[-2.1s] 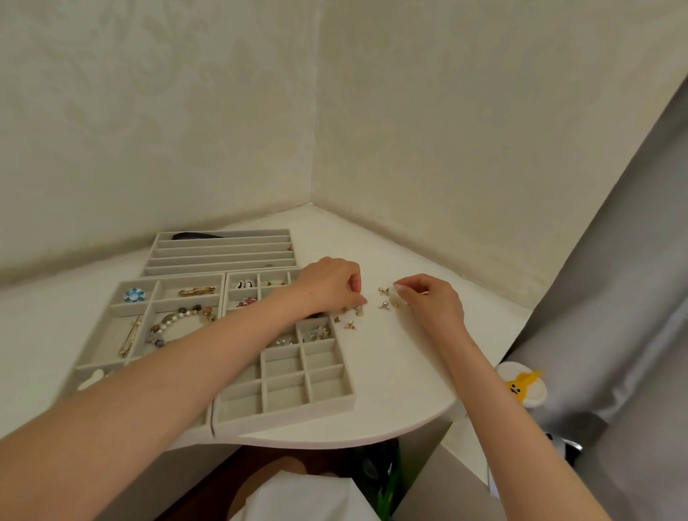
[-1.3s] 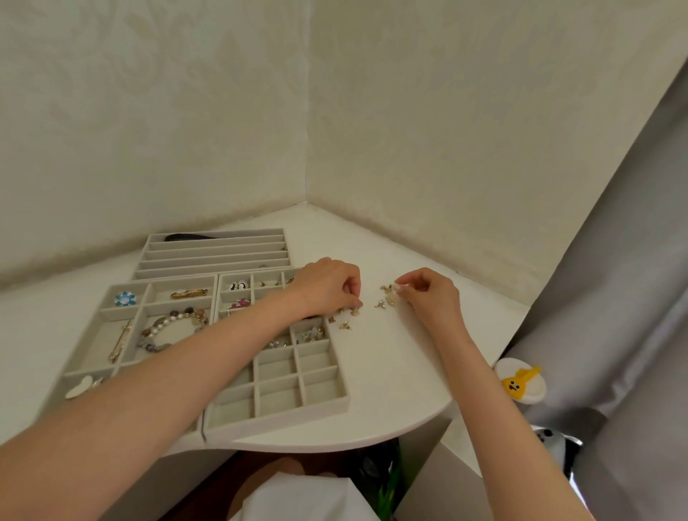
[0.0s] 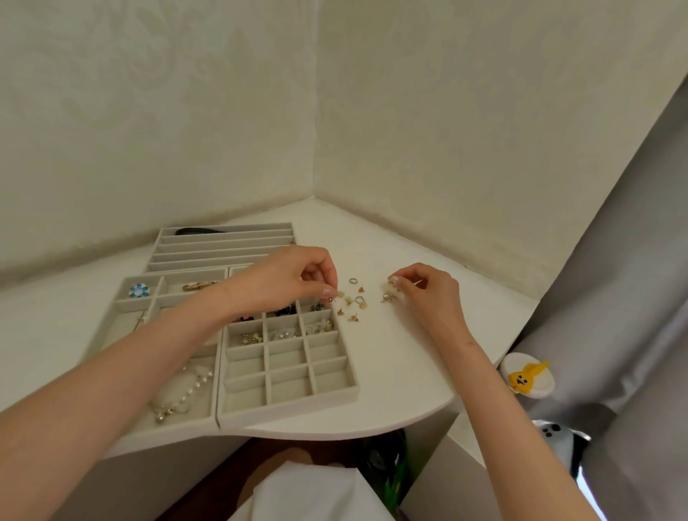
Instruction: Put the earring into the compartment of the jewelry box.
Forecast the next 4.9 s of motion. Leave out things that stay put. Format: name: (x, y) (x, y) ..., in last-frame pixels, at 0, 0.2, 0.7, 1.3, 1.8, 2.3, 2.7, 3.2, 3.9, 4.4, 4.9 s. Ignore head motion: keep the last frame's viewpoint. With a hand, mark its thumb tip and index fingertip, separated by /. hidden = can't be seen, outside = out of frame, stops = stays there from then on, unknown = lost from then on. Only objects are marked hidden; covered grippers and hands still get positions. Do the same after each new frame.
black-and-white patterned earring: (330, 300) (327, 330) (332, 352) stops
black-and-white patterned earring: (353, 318) (353, 318) (353, 318) (353, 318) (351, 319) (318, 325) (322, 354) stops
gold earring: (348, 301) (348, 301) (348, 301) (348, 301) (348, 301) (348, 301) (348, 301) (350, 301) (354, 300) (356, 290) (310, 329)
gold earring: hidden hidden hidden hidden hidden hidden hidden hidden (393, 297) (391, 293) (392, 283)
left hand: (338, 293)/(338, 289) (336, 327)/(337, 324) (337, 345)/(339, 342) (338, 292)/(337, 288) (358, 318)/(363, 307) (326, 324)/(328, 319) (325, 347)/(330, 350) (359, 299)/(352, 290) (357, 297)/(357, 291) (360, 286)/(357, 277) (318, 319)/(318, 305)
right hand: (397, 279)/(392, 280) (397, 280)/(392, 282) (395, 280)/(390, 281) (349, 318)/(350, 312) (389, 280)/(376, 278) (394, 283)/(380, 279) (395, 284)/(381, 280) (396, 281)/(381, 275) (410, 285)/(396, 278) (394, 292)/(392, 291) (401, 287)/(396, 284)

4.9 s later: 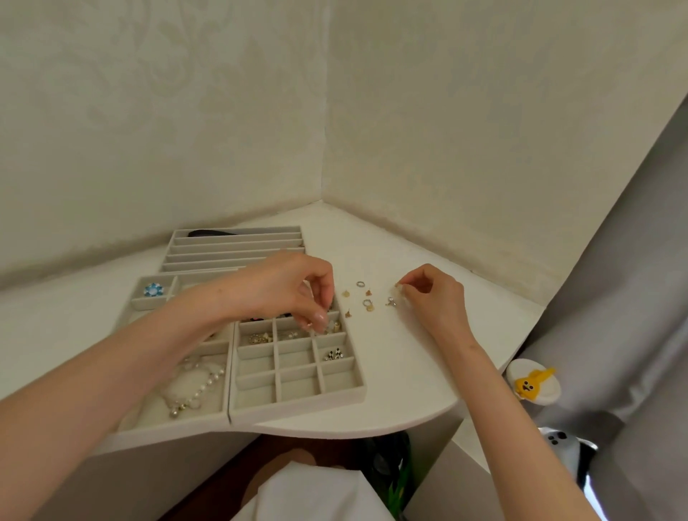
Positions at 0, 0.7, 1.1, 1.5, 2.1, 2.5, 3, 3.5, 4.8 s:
gold earring: (318, 330) (304, 346) (296, 355) (288, 365) stops
gold earring: (399, 287) (396, 286) (319, 317) (295, 362) stops
silver pearl earring: (400, 285) (400, 285) (400, 285) (400, 285) (400, 285) (401, 284) (401, 278) (383, 279) (252, 366)
silver pearl earring: (391, 303) (391, 303) (391, 303) (391, 303) (391, 303) (391, 303) (391, 303) (391, 303) (319, 305)
left hand: (327, 320)/(327, 306) (328, 294)/(326, 289) (311, 269)/(311, 264) (314, 273)/(315, 269) (346, 277)/(348, 271) (354, 281)/(352, 274) (358, 282)/(351, 279) (388, 291)/(384, 268) (267, 340)/(262, 332)
right hand: (408, 291)/(402, 287) (401, 288)/(393, 284) (315, 320)/(315, 313) (315, 317)/(315, 312) (417, 273)/(408, 267) (411, 282)/(403, 278) (402, 275)/(401, 280) (381, 278)/(383, 282) (322, 309)/(311, 278)

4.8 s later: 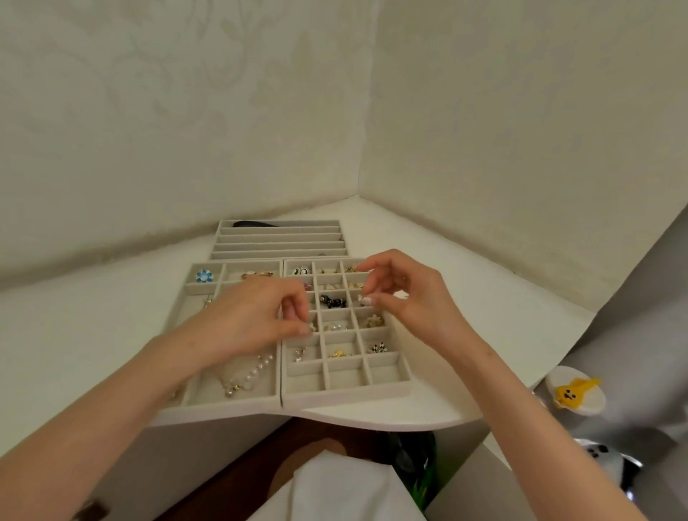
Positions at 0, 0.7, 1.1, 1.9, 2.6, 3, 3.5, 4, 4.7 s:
silver pearl earring: (363, 299) (308, 353) stops
silver hoop earring: (400, 280) (400, 280) (400, 280) (407, 290) (397, 283) (376, 369) (376, 376) stops
silver hoop earring: (407, 299) (407, 299) (407, 299) (419, 292) (418, 308) (405, 349) (379, 377) stops
pale gold stud earring: (387, 289) (387, 289) (387, 289) (387, 289) (387, 289) (387, 289) (387, 289) (388, 288) (399, 261)
left hand: (315, 330)/(310, 321) (299, 269)/(298, 270) (367, 265)/(367, 266) (416, 295)/(412, 286) (401, 288)/(401, 278) (396, 369)/(392, 362) (380, 284)/(379, 280) (396, 280)/(389, 275) (406, 257)/(404, 268)
right hand: (367, 302)/(358, 271) (360, 292)/(350, 263) (416, 272)/(403, 264) (421, 291)/(424, 289) (418, 311)/(422, 294) (404, 347)/(414, 324) (413, 316)/(421, 303) (409, 298)/(412, 293) (412, 297)/(417, 302)

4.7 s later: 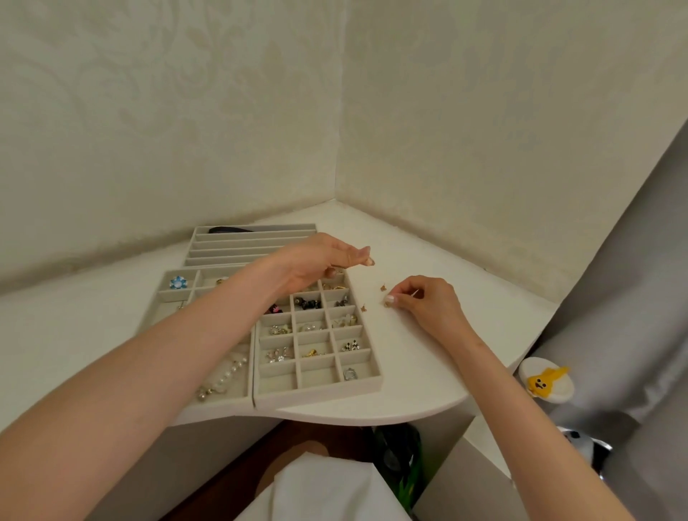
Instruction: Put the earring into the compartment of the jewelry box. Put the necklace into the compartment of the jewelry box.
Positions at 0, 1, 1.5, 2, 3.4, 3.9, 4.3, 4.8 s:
long-slot necklace tray: (252, 245) (252, 245) (252, 245) (252, 245) (252, 245) (252, 245) (259, 245) (268, 219)
pale gold stud earring: (370, 261) (309, 384) stops
pale gold stud earring: (387, 302) (327, 370) (316, 370) stops
small bronze stud earring: (383, 288) (383, 288) (383, 288) (385, 285) (310, 322) (288, 380) stops
left hand: (375, 257)/(376, 268) (319, 252)/(319, 246) (359, 259)/(356, 252) (379, 297)/(368, 287) (276, 297)/(278, 296) (261, 275)/(261, 271) (203, 249)/(196, 248) (194, 214)/(208, 207)
right hand: (386, 296)/(390, 300) (320, 370)/(321, 364) (403, 278)/(397, 272) (384, 282)/(388, 284) (301, 323)/(307, 320) (280, 326)/(275, 319) (316, 239)/(323, 232) (337, 226)/(332, 209)

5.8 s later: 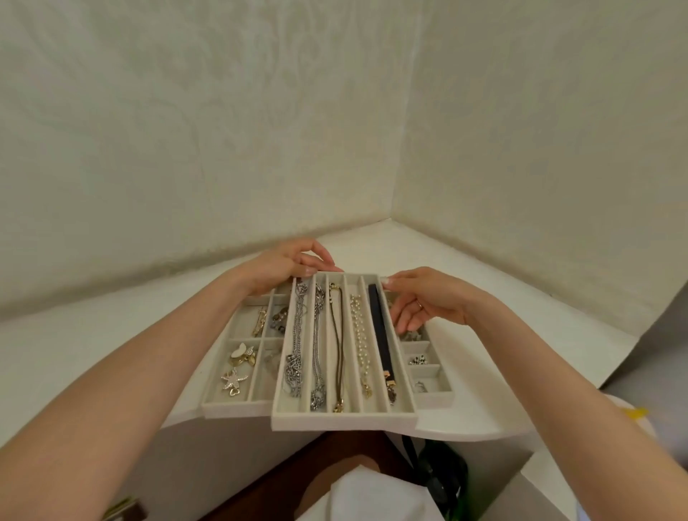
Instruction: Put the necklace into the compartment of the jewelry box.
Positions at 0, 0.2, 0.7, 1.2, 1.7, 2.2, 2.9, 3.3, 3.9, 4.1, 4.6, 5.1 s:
long-slot necklace tray: (342, 346) (346, 342) (347, 344) (346, 344) (345, 344) (345, 344) (345, 344) (345, 344) (343, 344) (339, 333) (328, 266) (358, 331)
black choker: (381, 337) (381, 337) (381, 337) (381, 331) (384, 338) (383, 342) (386, 335) (289, 344) stops
left hand: (314, 275)/(329, 266) (315, 272)/(328, 266) (325, 276)/(332, 270) (325, 277)/(333, 270) (363, 302)/(381, 309) (344, 272)/(356, 264) (323, 253)/(334, 245) (309, 252)/(316, 248) (364, 267)/(343, 285) (345, 250)/(336, 277) (262, 252)/(276, 258) (323, 245)/(323, 275)
right hand: (382, 285)/(375, 295) (379, 284)/(377, 295) (374, 280)/(375, 274) (374, 278)/(367, 282) (376, 282)/(367, 285) (375, 281)/(377, 286) (379, 284)/(380, 280) (387, 287)/(388, 284) (379, 300)/(379, 295) (375, 285)/(375, 286) (389, 265)/(393, 249) (373, 257)/(375, 261)

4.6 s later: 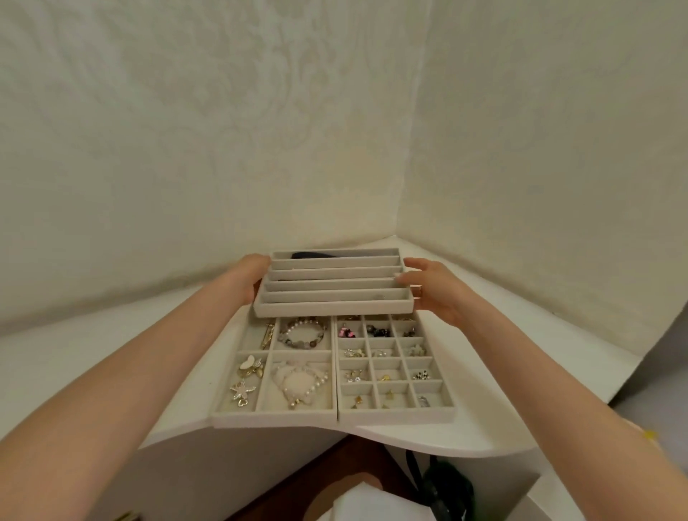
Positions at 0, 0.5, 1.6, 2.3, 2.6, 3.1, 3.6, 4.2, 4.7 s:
long-slot necklace tray: (334, 281) (362, 346) (339, 359) stops
silver chain necklace: (311, 354) (311, 354) (379, 353) (381, 332) (381, 322) (368, 311) (370, 308) stops
left hand: (270, 267)/(283, 273) (329, 261)/(329, 290) (356, 299)/(356, 297) (368, 305)/(375, 293) (371, 286)/(371, 290) (361, 262)/(362, 268) (356, 266)/(357, 270) (355, 260)/(356, 262) (362, 257)/(368, 262)
right hand: (393, 281)/(397, 266) (377, 273)/(380, 277) (366, 301)/(364, 298) (370, 269)/(377, 271) (376, 258)/(380, 262) (382, 253)/(387, 259) (380, 247)/(383, 252) (380, 244)/(387, 249) (376, 238)/(368, 242)

